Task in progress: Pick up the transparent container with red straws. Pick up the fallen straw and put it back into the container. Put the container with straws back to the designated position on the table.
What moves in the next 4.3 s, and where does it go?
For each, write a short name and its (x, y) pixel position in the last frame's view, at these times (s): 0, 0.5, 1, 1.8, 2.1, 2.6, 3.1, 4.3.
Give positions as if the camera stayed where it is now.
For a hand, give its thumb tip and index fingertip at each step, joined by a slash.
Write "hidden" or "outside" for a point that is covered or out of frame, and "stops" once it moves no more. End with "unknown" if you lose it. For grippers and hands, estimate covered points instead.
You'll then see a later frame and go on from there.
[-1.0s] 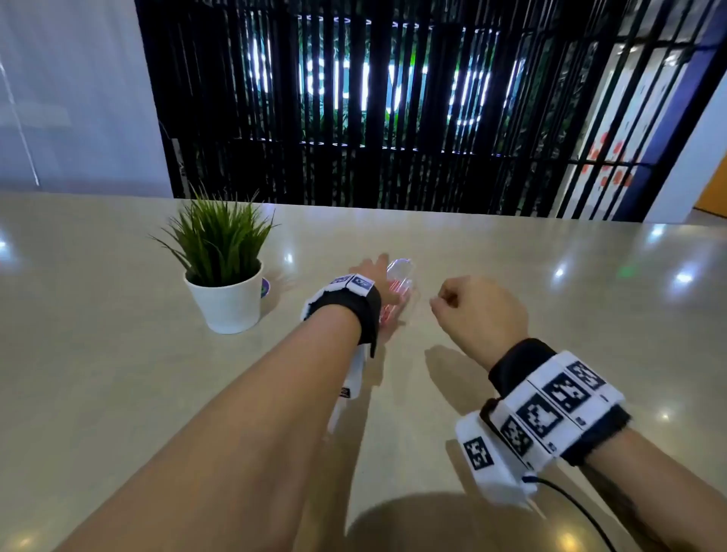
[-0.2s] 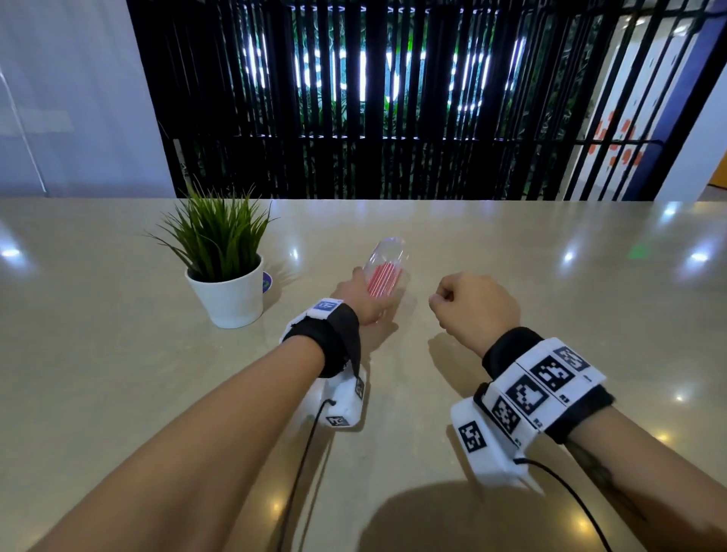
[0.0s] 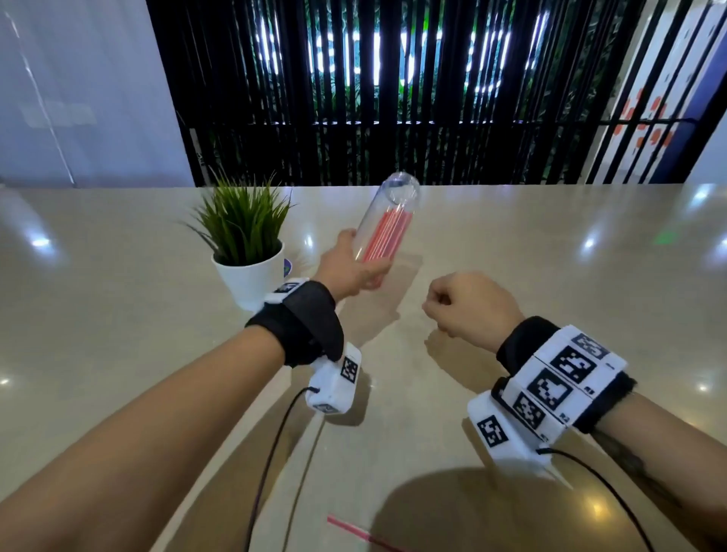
transparent container with red straws: (384, 231) (354, 263) (337, 341) (325, 298) (338, 265) (329, 244) (329, 230) (315, 271)
single red straw: (373, 538) (373, 538) outside (460, 248) (456, 47) (358, 103) (334, 157) hidden
left hand: (387, 262)/(356, 229) (348, 323)/(326, 276) (291, 415)/(302, 344) (304, 393)/(306, 312) (339, 366)/(317, 282) (343, 349)/(311, 261) (347, 334)/(309, 251) (323, 368)/(292, 278)
right hand: (429, 303)/(436, 321) (360, 522)/(378, 499) (365, 536)/(379, 534) (456, 205)/(461, 225) (485, 14)/(484, 11) (375, 57)/(372, 63) (354, 90)/(369, 132) (293, 323)/(334, 259)

